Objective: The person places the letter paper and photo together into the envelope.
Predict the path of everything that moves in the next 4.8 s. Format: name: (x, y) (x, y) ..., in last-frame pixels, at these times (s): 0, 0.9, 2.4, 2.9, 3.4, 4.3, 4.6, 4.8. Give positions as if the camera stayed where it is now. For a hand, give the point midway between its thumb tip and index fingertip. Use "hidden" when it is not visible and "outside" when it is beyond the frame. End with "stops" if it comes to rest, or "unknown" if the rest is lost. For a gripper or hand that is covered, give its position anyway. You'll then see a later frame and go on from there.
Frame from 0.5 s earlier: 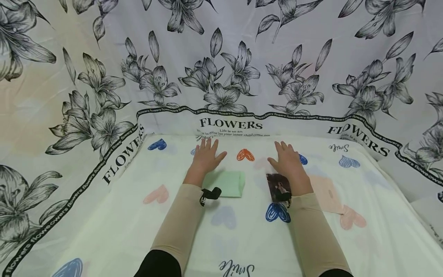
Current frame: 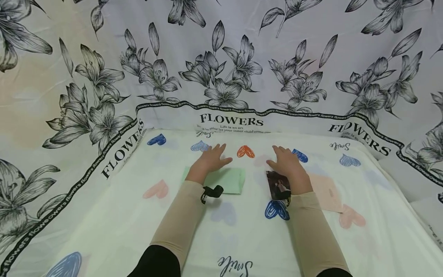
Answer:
dark printed photo: (279, 185) (279, 185) (268, 184) (263, 177) stops
left hand: (224, 152) (228, 175) (221, 184) stops
right hand: (267, 154) (271, 175) (276, 175) (275, 171) (273, 172) stops

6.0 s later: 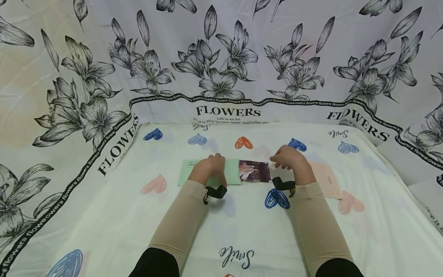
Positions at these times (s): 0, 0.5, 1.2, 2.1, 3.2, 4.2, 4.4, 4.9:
right hand: (268, 162) (270, 171) (266, 172) (263, 173) (262, 173) (259, 173) (262, 174) (266, 173)

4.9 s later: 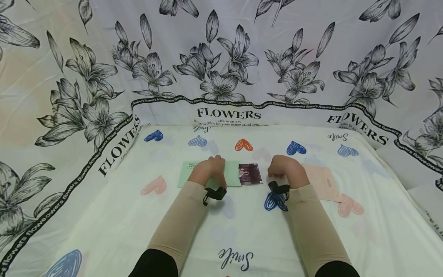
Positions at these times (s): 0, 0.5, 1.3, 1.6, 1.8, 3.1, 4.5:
right hand: (266, 175) (257, 176) (260, 176) (254, 177) (258, 176) (253, 176) (257, 177)

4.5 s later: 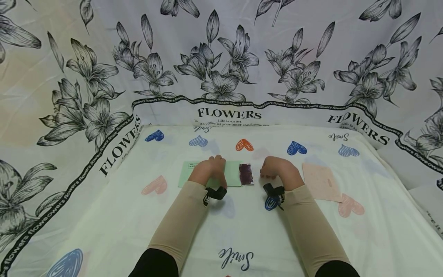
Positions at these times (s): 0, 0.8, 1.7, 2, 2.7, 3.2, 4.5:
right hand: (258, 177) (251, 177) (258, 176) (250, 176) (257, 175) (248, 176) (248, 178)

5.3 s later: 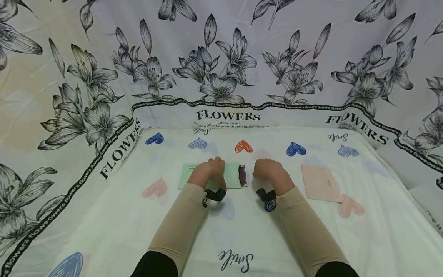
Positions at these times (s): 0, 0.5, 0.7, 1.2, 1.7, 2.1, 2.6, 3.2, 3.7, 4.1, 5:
right hand: (252, 177) (247, 179) (251, 177) (249, 178) (245, 177) (254, 176) (240, 178) (244, 176) (237, 180) (245, 176) (269, 167)

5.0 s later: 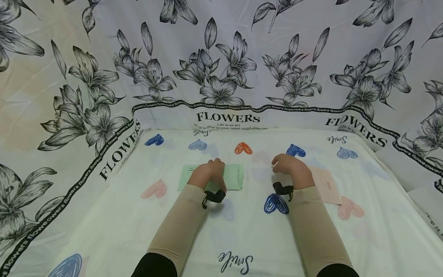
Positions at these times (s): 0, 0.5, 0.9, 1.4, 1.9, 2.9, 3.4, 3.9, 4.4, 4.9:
pink letter paper: (321, 185) (321, 185) (321, 185) (315, 181) (309, 178) (280, 175) (265, 169) (257, 169) (253, 174) (254, 176)
right hand: (269, 168) (281, 164) (292, 165) (302, 170) (306, 173) (293, 166) (277, 164) (270, 163) (266, 170) (267, 173)

